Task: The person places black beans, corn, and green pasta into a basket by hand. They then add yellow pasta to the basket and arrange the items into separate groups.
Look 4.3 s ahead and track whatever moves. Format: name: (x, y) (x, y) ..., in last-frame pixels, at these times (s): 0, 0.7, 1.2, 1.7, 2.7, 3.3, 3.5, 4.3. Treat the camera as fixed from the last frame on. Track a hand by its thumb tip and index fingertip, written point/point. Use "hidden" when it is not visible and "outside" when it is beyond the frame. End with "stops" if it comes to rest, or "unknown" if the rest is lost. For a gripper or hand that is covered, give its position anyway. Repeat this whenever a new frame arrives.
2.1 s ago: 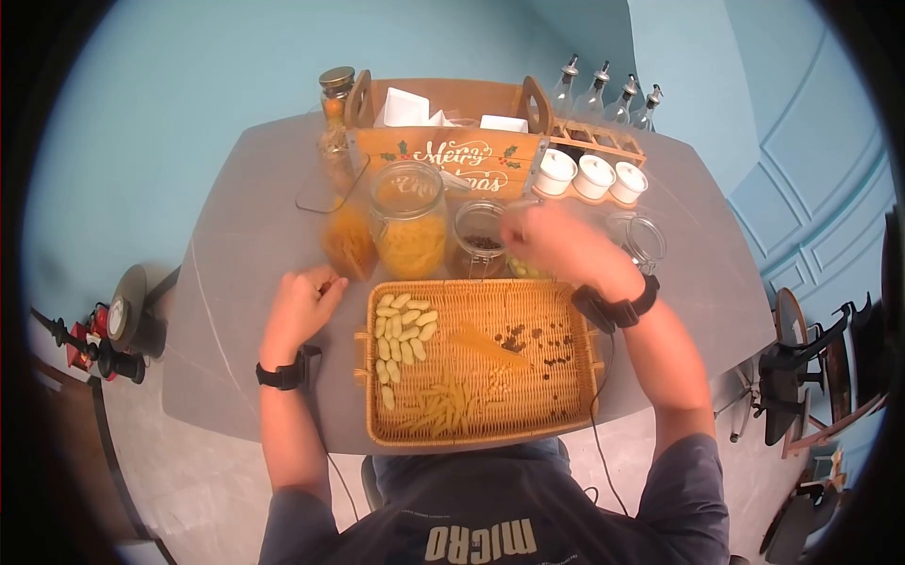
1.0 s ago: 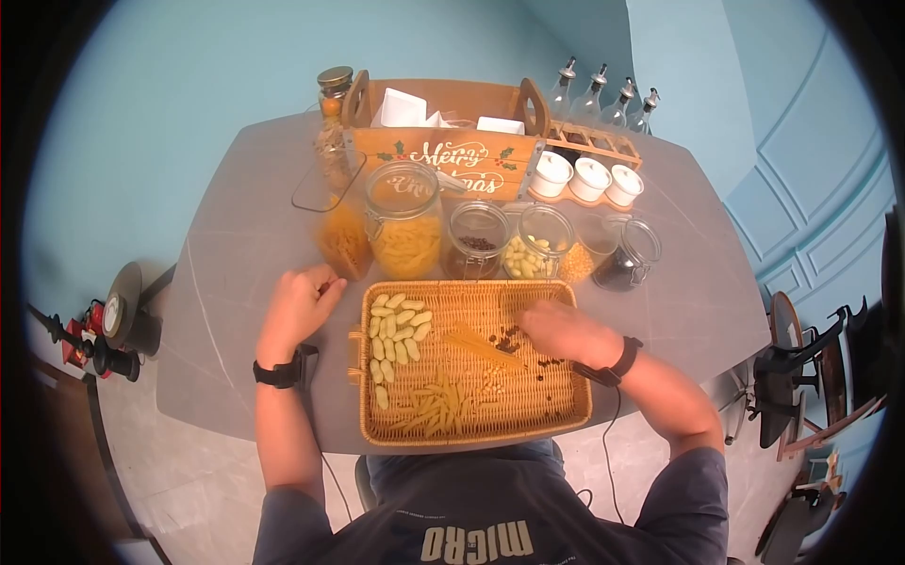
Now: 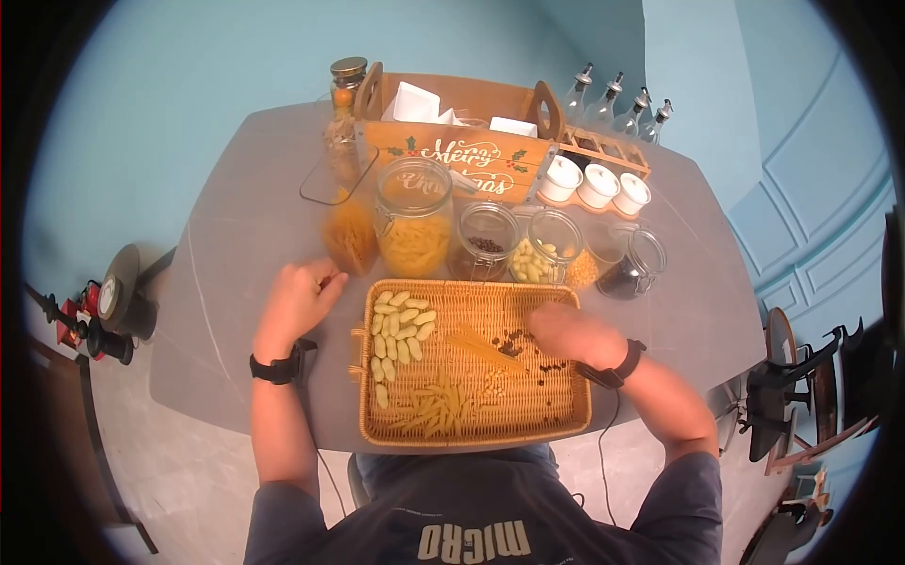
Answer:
right hand: (544, 333)/(538, 332) (521, 236)/(519, 232) (523, 281)/(522, 281) (531, 331)/(525, 330) (523, 342)/(519, 337) (530, 262)/(526, 258) (512, 219)/(512, 213) (511, 334)/(511, 328)

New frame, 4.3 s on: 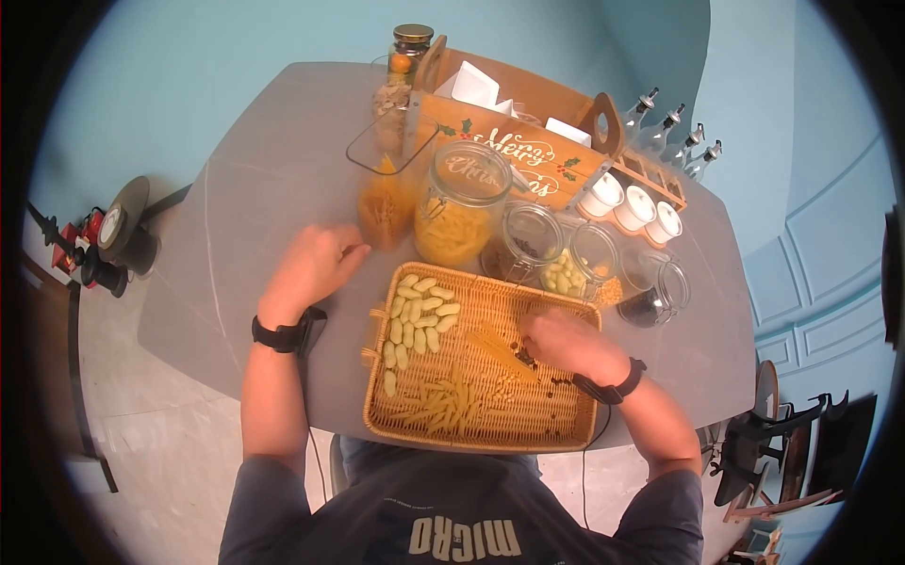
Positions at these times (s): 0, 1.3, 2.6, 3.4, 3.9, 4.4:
right hand: (531, 341)/(532, 336) (542, 341)/(541, 338) (534, 360)/(530, 351) (551, 329)/(544, 323) (558, 274)/(549, 267) (521, 345)/(515, 337)

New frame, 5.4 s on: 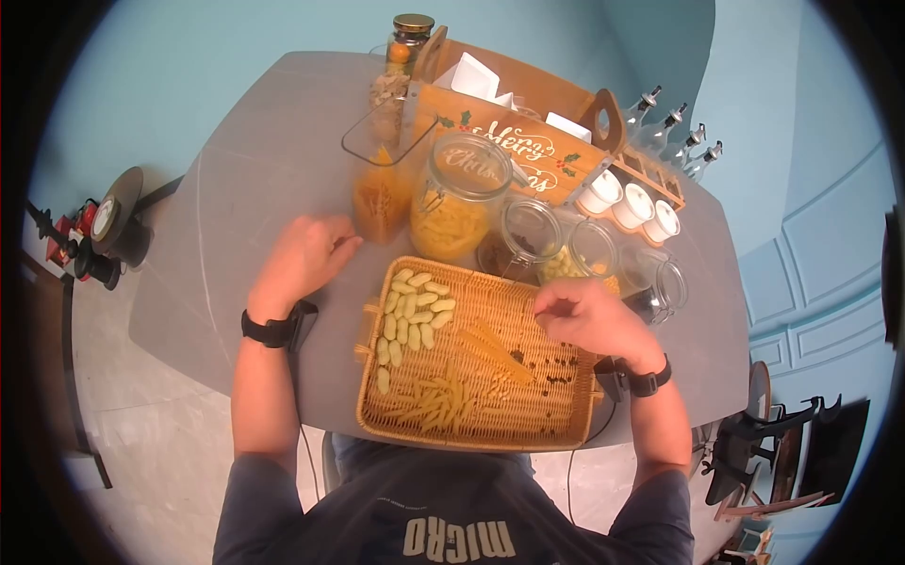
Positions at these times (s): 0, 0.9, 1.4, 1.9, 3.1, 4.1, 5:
left hand: (354, 241)/(342, 242) (349, 241)/(335, 241) (351, 241)/(337, 241) (419, 297)/(418, 281) (525, 360)/(529, 353) (571, 237)/(571, 230) (535, 370)/(538, 362)
right hand: (543, 322)/(541, 314) (555, 278)/(551, 269) (560, 223)/(559, 217) (608, 303)/(604, 307) (619, 328)/(617, 330) stops

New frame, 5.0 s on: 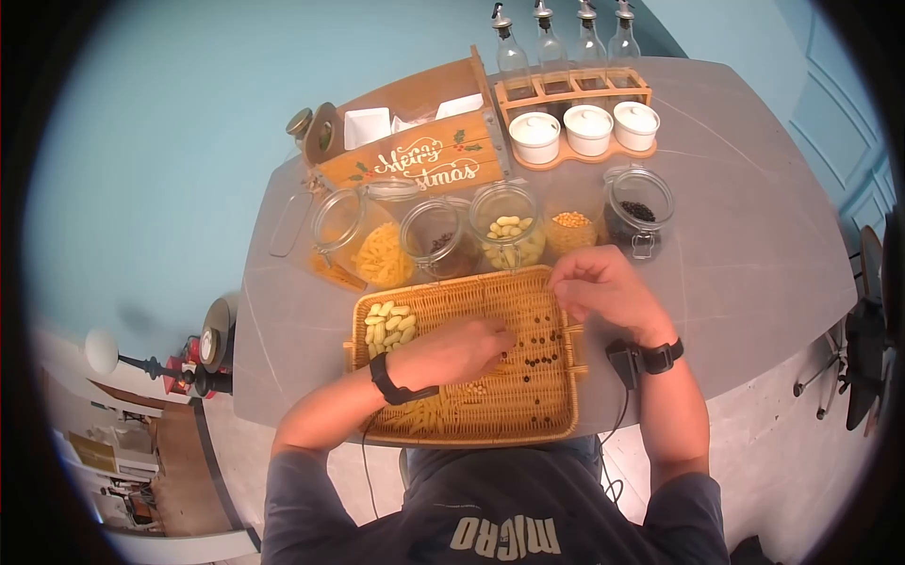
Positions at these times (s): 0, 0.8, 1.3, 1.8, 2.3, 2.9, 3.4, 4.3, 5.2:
bunch of dry spaghetti: (488, 370) (488, 370) (488, 370) (488, 370) (488, 370) (488, 370) (474, 362) (479, 355) (478, 333)
left hand: (497, 358)/(501, 349) (418, 225)/(419, 217) (488, 357)/(486, 352) (502, 363)/(503, 352) (455, 284)/(461, 271) (449, 377)/(463, 338) (451, 362)/(462, 340) (458, 361)/(457, 352) (436, 345)/(427, 341)
right hand: (557, 290)/(554, 293) (556, 291)/(555, 294) (554, 293)/(554, 294) (554, 294)/(553, 297) (553, 293)/(552, 296) (555, 297)/(552, 297) (553, 295)/(550, 295) (553, 298)/(552, 301) (534, 324)/(530, 306)

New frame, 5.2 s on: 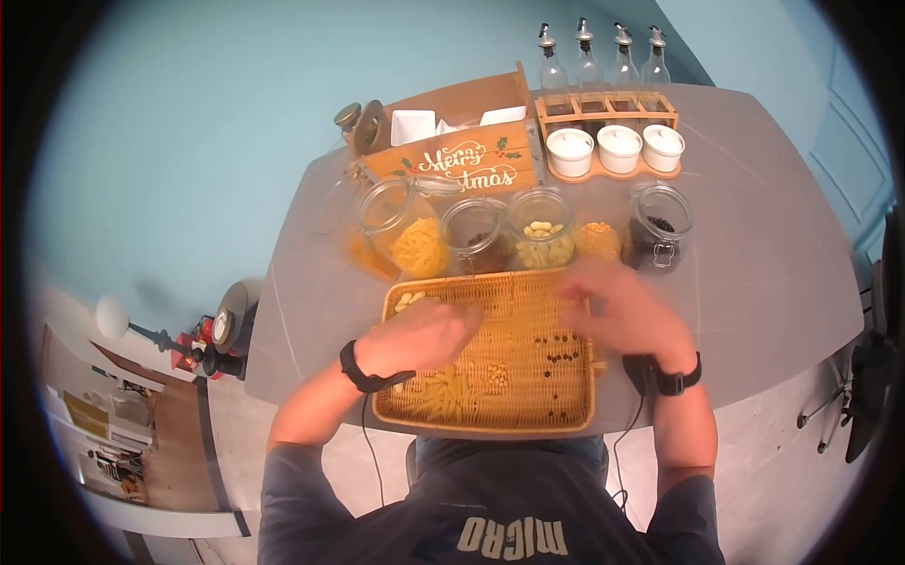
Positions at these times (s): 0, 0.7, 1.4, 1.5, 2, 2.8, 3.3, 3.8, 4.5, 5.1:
bunch of dry spaghetti: (506, 325) (469, 331) (420, 332) (421, 312) (314, 310) hidden hidden hidden (362, 223) (425, 279)
left hand: (467, 331)/(460, 326) (454, 356)/(456, 346) (428, 310)/(438, 318) (386, 271)/(423, 283) (300, 265)/(354, 244) (308, 257)/(348, 230) (443, 297)/(445, 293) (419, 263)/(424, 260) (431, 252)/(425, 259) (436, 288)/(446, 261)
right hand: (565, 312)/(561, 296) (540, 328)/(548, 330) (496, 327)/(506, 319) (491, 305)/(498, 297) (403, 282)/(400, 284) (383, 291)/(386, 289) (461, 294)/(462, 269) (433, 276)/(446, 275) (439, 265)/(431, 280) (483, 300)/(505, 291)

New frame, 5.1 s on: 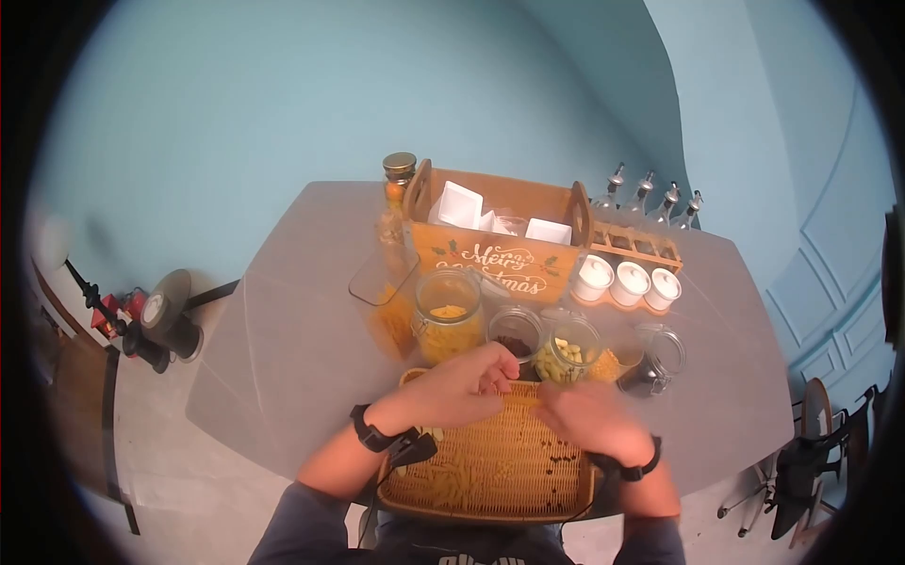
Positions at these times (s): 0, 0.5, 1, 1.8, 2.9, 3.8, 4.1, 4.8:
bunch of dry spaghetti: (525, 400) (470, 382) (455, 372) (501, 372) (519, 369) (521, 354) (597, 334) (613, 335)
left hand: (504, 399)/(513, 374) (435, 320)/(508, 325) (422, 308)/(483, 310) (508, 374)/(508, 374) (509, 370)/(514, 326) (508, 362)/(511, 344) (534, 456)/(528, 438) (554, 438)/(544, 436)
right hand: (537, 413)/(553, 406) (517, 380)/(513, 375) (498, 371)/(498, 365) (483, 399)/(478, 399) (514, 378)/(509, 402) (520, 366)/(512, 383) (592, 346)/(577, 358) (607, 350)/(592, 368)

